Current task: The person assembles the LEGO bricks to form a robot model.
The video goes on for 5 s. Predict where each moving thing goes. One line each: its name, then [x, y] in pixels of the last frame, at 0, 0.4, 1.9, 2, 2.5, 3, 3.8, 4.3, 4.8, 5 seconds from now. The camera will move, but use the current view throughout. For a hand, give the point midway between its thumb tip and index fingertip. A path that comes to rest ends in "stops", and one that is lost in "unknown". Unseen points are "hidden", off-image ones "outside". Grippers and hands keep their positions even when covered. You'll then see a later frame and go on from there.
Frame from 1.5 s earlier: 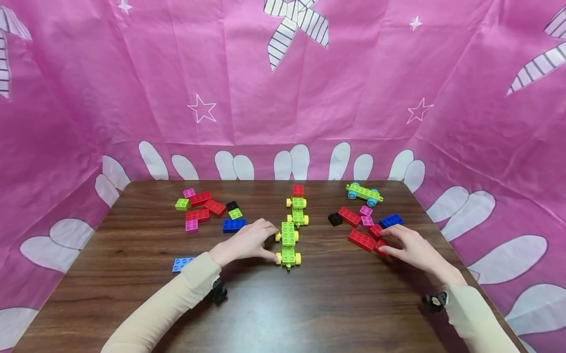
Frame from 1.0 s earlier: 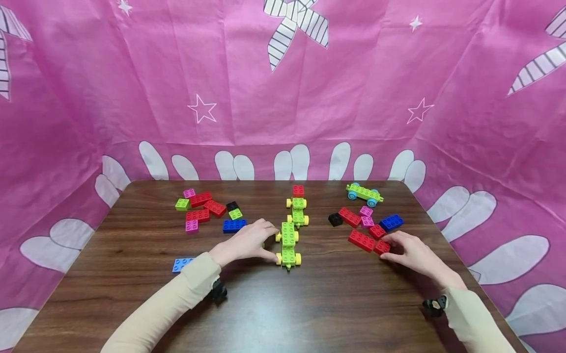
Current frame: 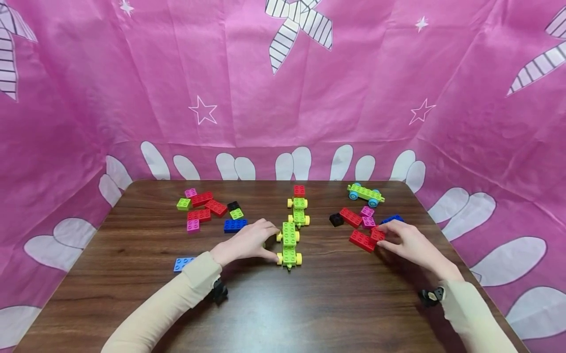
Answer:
small red square brick: [378, 236] [362, 230] [312, 220] [309, 220] [297, 222] [292, 223] stops
right hand: [385, 240] [369, 233] [318, 223] [315, 223] [302, 225] [298, 226] stops

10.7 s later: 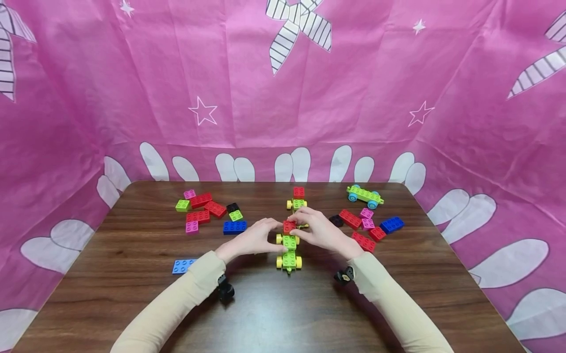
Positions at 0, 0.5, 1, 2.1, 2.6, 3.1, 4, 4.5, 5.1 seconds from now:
left hand: [291, 239] [291, 238] [292, 238] [292, 239] [292, 240] [292, 239] [291, 241] [288, 247] [286, 253]

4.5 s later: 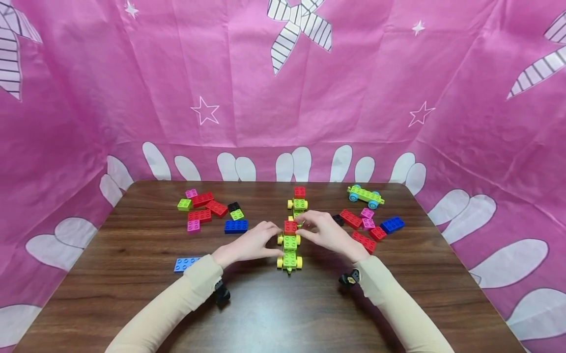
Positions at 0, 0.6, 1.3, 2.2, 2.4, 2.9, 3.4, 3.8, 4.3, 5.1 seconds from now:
small red square brick: [290, 227] [291, 227] [294, 228] [306, 228] [307, 228] [314, 227] [320, 225] [324, 224] [326, 222] [327, 219]
lime green brick car with yellow wheels: [290, 249] [290, 249] [293, 249] [304, 250] [306, 250] [311, 249] [318, 247] [322, 245] [324, 243] [326, 240]
long red brick: [364, 241] [364, 241] [364, 241] [364, 241] [364, 241] [364, 241] [362, 240] [363, 243] [365, 247] [360, 257]
left hand: [289, 246] [287, 252] [291, 253] [301, 253] [303, 253] [309, 252] [315, 251] [319, 250] [320, 250] [322, 246]
right hand: [301, 230] [301, 231] [306, 231] [336, 232] [347, 234] [364, 242] [368, 244] [371, 247] [379, 252] [374, 262]

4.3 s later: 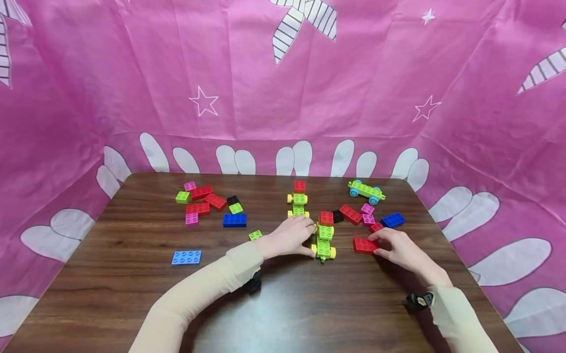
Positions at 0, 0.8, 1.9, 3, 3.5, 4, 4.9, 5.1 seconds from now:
long red brick: [366, 245] [360, 255] [351, 260] [345, 265] [338, 268] [326, 272] [303, 267] [301, 267]
light blue flat plate: [186, 257] [186, 257] hidden [188, 256] [204, 259] [227, 266] [240, 264] [242, 264]
left hand: [320, 246] [322, 243] [268, 232] [192, 257] [208, 263] [231, 272] [239, 271] [240, 270]
right hand: [379, 249] [374, 259] [363, 264] [357, 269] [350, 274] [336, 278] [310, 273] [307, 272]

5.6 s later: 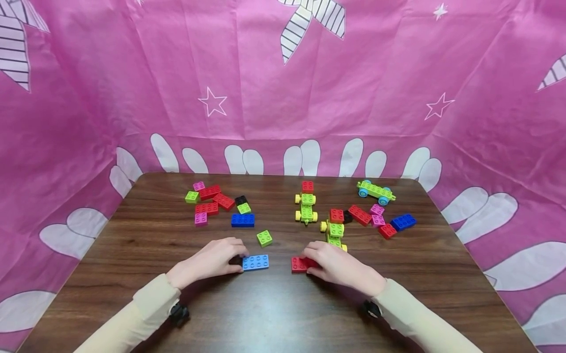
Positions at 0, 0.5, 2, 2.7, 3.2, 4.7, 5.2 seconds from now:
long red brick: [304, 265] [301, 261] [298, 255] [296, 256] stops
light blue flat plate: [256, 262] [262, 262] [273, 260] stops
left hand: [250, 268] [256, 268] [269, 266] [275, 266] stops
right hand: [309, 270] [305, 266] [301, 258] [298, 260] [297, 260] stops

